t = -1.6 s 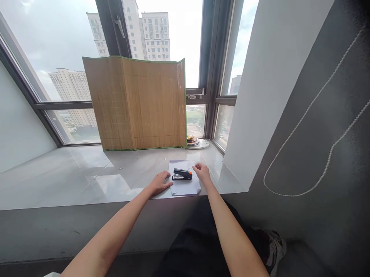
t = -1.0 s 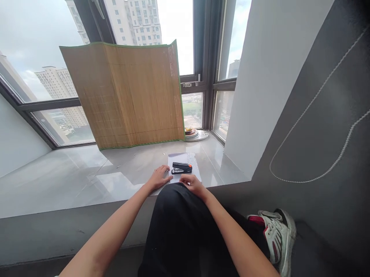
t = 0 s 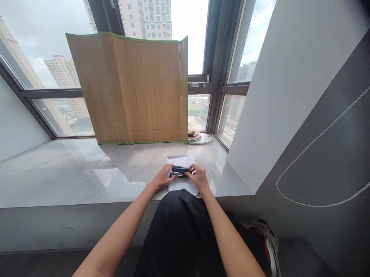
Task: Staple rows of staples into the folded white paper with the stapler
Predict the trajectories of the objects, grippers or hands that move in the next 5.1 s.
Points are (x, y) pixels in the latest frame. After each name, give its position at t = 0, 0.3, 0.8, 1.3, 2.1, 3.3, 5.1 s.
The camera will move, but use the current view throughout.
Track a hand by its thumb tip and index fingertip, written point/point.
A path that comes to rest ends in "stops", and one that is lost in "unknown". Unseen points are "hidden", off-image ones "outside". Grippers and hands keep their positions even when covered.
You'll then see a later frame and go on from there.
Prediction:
black stapler with orange button: (180, 172) (180, 170) (181, 165) (176, 164) (182, 170) (181, 174) (181, 174)
left hand: (177, 176)/(177, 168) (178, 178)/(177, 168) (161, 157)/(167, 159) (166, 157)/(172, 159) (167, 156)/(167, 155) (162, 158)/(167, 155) (167, 162)/(169, 163)
right hand: (186, 171)/(189, 170) (186, 171)/(190, 172) (181, 168)/(180, 165) (177, 167)/(172, 167) (182, 174)/(182, 168) (205, 159)/(203, 160) (192, 164)/(191, 165)

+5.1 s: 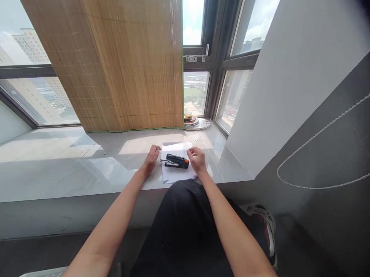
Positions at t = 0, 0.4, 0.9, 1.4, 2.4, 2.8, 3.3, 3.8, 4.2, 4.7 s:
black stapler with orange button: (176, 162) (175, 160) (176, 160) (176, 160) (177, 161) (202, 155) (210, 155) (204, 155) (202, 154) (201, 154)
left hand: (159, 150)/(162, 151) (164, 157)/(166, 153) (166, 162)/(167, 159) (167, 162)/(167, 160) (173, 165)/(171, 155) (180, 166)/(183, 157) (181, 165)/(185, 159) (184, 170)/(196, 161) (187, 171)/(195, 161) (187, 172)/(195, 162)
right hand: (188, 151)/(186, 153) (175, 163)/(175, 158) (176, 163)/(176, 160) (176, 163)/(177, 161) (178, 161)/(176, 157) (202, 155)/(200, 150) (211, 153)/(207, 148) (204, 155)/(198, 148) (203, 153)/(196, 147) (202, 153)/(194, 148)

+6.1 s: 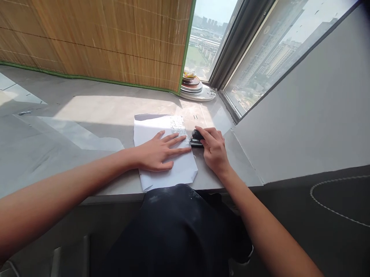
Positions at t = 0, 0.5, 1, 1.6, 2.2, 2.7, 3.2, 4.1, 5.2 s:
black stapler with orange button: (200, 138) (201, 137) (202, 137) (219, 133) (217, 130) (158, 133) (181, 146) (95, 145) (95, 145)
folded white paper: (165, 152) (165, 152) (165, 152) (165, 152) (165, 152) (162, 154) (188, 160) (110, 152) (110, 152)
left hand: (172, 162)/(192, 150) (173, 162)/(191, 145) (174, 161)/(191, 145) (173, 160)/(192, 144) (174, 162)/(192, 144) (127, 92)/(125, 113) (130, 99)/(124, 116) (126, 98)/(122, 112) (59, 136)/(57, 125)
right hand: (206, 140)/(195, 127) (208, 140)/(199, 127) (210, 139)/(202, 127) (226, 131)/(228, 112) (224, 130)/(227, 114) (164, 135)/(154, 124) (181, 152)/(174, 140) (168, 121)/(174, 112) (194, 134)/(193, 138)

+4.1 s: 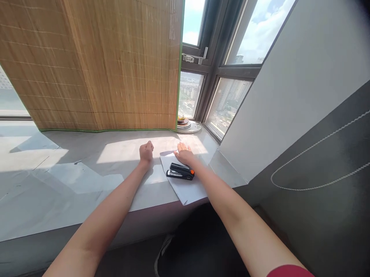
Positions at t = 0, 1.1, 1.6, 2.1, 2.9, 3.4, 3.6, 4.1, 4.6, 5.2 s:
black stapler with orange button: (180, 172) (180, 172) (180, 172) (180, 172) (180, 172) (180, 172) (180, 172) (151, 168) (166, 163) (175, 174)
left hand: (150, 142)/(148, 151) (106, 173)/(101, 167) (106, 173)/(101, 166) (106, 173)/(101, 166) (104, 174)/(100, 167) (103, 173)/(100, 167) (104, 173)/(100, 167) (103, 173)/(99, 167) (156, 175)/(153, 166) (169, 188)/(162, 171)
right hand: (175, 151)/(177, 144) (194, 157)/(194, 160) (195, 157)/(195, 161) (195, 157)/(194, 159) (196, 158)/(196, 162) unknown

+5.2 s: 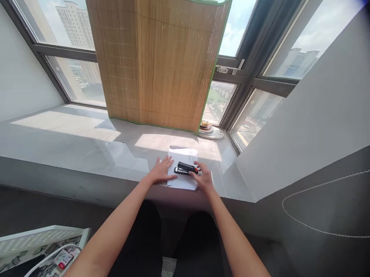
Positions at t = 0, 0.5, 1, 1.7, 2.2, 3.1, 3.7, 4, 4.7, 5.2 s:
black stapler with orange button: (187, 168) (186, 169) (184, 166) (169, 167) (180, 167) (183, 172) stops
short strip of staples: hidden hidden hidden hidden hidden (198, 161) (205, 146) stops
left hand: (178, 177)/(177, 163) (177, 177)/(175, 159) (153, 154)/(160, 151) (154, 159)/(161, 152) (153, 159)/(159, 156) (160, 157)/(156, 152) (157, 160)/(151, 154) (155, 155)/(153, 153) (162, 148)/(163, 149) (164, 156)/(168, 153)
right hand: (192, 170)/(192, 165) (197, 167)/(200, 177) (182, 168)/(183, 166) (173, 170)/(165, 168) (180, 170)/(180, 166) (198, 163)/(196, 161) (206, 148)/(204, 145) (205, 156)/(206, 152) (205, 155)/(206, 151) (204, 156)/(201, 156)

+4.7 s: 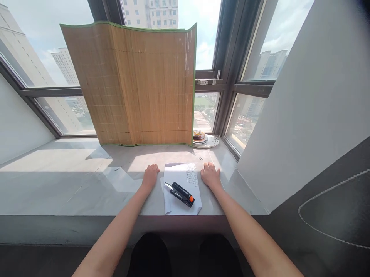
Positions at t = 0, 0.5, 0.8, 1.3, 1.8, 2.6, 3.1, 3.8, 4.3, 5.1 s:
black stapler with orange button: (182, 195) (182, 195) (181, 191) (182, 189) (182, 190) (191, 202) (187, 224) (212, 183) (210, 183) (211, 180)
left hand: (157, 169)/(159, 170) (159, 179)/(163, 174) (161, 180)/(166, 174) (165, 183)/(168, 181) (171, 191)/(174, 190) (172, 210)/(170, 207) (182, 236)/(185, 212) (193, 175)/(199, 176) (197, 176)/(199, 178) (206, 189)/(205, 180)
right hand: (203, 169)/(204, 164) (202, 171)/(199, 170) (179, 198)/(178, 186) (185, 192)/(181, 186) (185, 192)/(181, 186) (192, 202)/(189, 194) (188, 227)/(181, 219) (215, 184)/(211, 177) (214, 184)/(208, 175) (216, 182)/(208, 174)

